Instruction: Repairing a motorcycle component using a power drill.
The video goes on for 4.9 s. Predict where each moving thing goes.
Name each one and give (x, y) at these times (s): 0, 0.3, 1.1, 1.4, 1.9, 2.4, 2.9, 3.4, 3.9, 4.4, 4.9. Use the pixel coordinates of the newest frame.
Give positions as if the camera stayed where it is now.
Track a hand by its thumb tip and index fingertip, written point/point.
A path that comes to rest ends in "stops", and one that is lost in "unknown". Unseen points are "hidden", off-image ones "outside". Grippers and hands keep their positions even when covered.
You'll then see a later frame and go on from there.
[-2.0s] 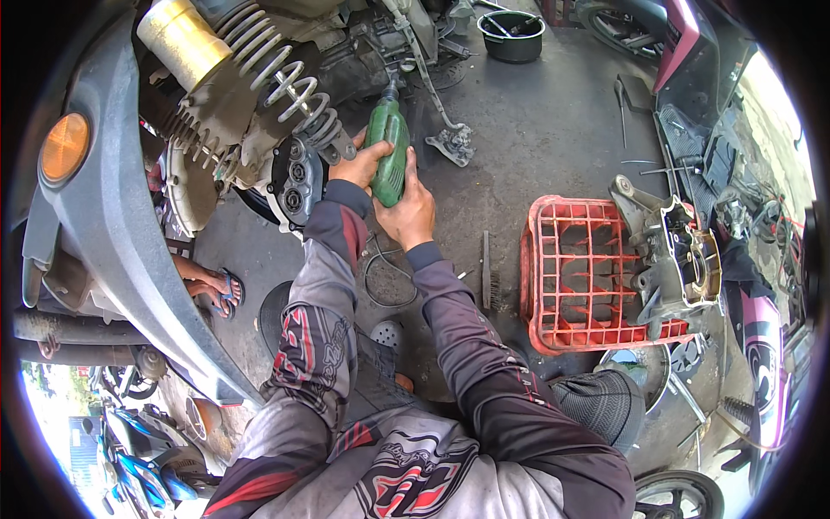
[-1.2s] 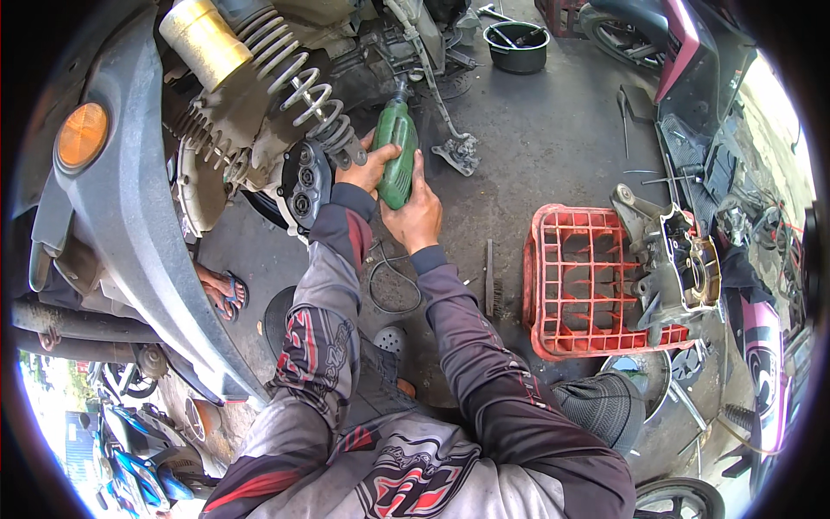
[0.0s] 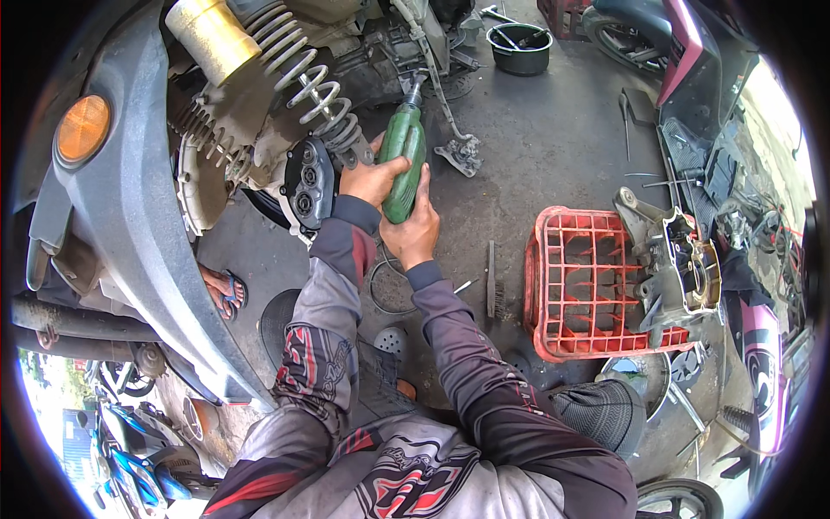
green power drill: (403, 157) (407, 155) (400, 156) (398, 144) (392, 132) (392, 110) (392, 136) (403, 145) (400, 148) (395, 148) (381, 147)
left hand: (405, 161)/(392, 133) (407, 158)/(396, 130) (401, 158)/(392, 131) (399, 144)/(391, 118) (371, 118)/(385, 111) (345, 117)/(359, 111) (359, 129)/(369, 120) (400, 134)/(398, 122) (400, 148)/(394, 122) (396, 148)/(392, 123) (385, 147)/(379, 127)
right hand: (383, 208)/(432, 162) (385, 204)/(433, 161) (381, 205)/(427, 159) (383, 192)/(427, 145) (388, 176)/(425, 127) (391, 148)/(431, 107) (392, 182)/(430, 134) (392, 194)/(431, 145) (388, 194)/(428, 149) (389, 191)/(424, 145) (383, 191)/(411, 142)

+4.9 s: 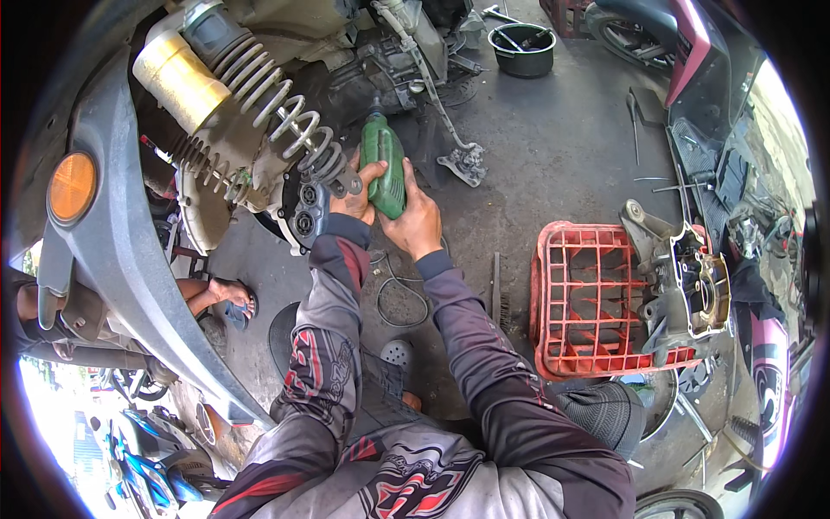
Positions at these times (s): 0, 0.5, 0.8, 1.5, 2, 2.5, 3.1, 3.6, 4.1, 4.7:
green power drill: (381, 163) (380, 165) (377, 165) (381, 163) (391, 193) (413, 241) (414, 246) (414, 249) (415, 267) (395, 284)
red plastic crate: (600, 300) (600, 300) (600, 300) (600, 300) (600, 300) (600, 300) (598, 286) (598, 285) (616, 243) (615, 228)
metal engine crankcase: (687, 283) (687, 283) (687, 283) (687, 283) (687, 283) (687, 283) (673, 273) (675, 257) (668, 164) (651, 142)
left hand: (384, 164)/(379, 142) (380, 163)/(380, 142) (378, 163)/(374, 143) (377, 161)/(376, 140) (372, 171)/(383, 167) (410, 218)/(418, 214) (409, 227)/(416, 223) (411, 235)/(416, 226) (422, 262)/(419, 246) (406, 287)/(394, 258)
right hand: (384, 208)/(411, 157) (384, 207)/(411, 156) (385, 206)/(406, 152) (390, 207)/(409, 153) (421, 225)/(405, 166) (656, 315)/(688, 263) (631, 339)/(645, 339) (641, 328)/(655, 327) (681, 243)/(690, 237) (617, 260)/(626, 247)

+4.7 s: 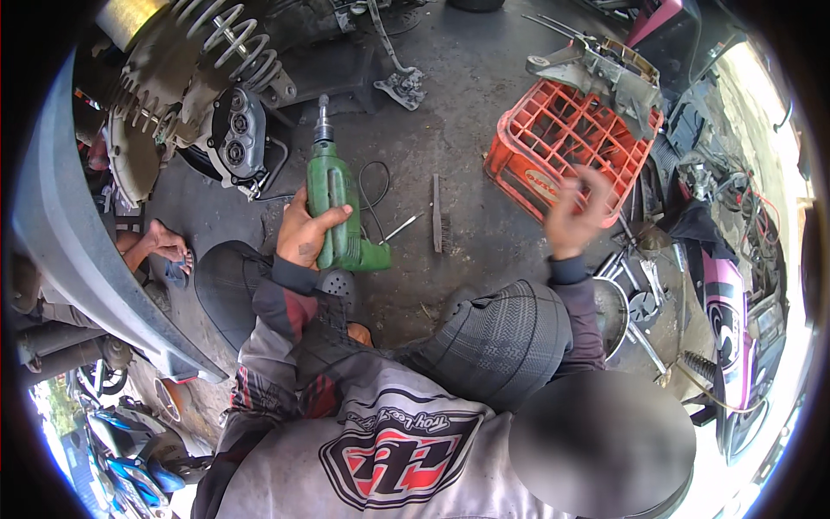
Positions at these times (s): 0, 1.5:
green power drill: (333, 208) (377, 120)
left hand: (345, 209)/(331, 182) (298, 355)/(287, 331)
right hand: (567, 181)/(577, 170) (391, 157)/(406, 157)

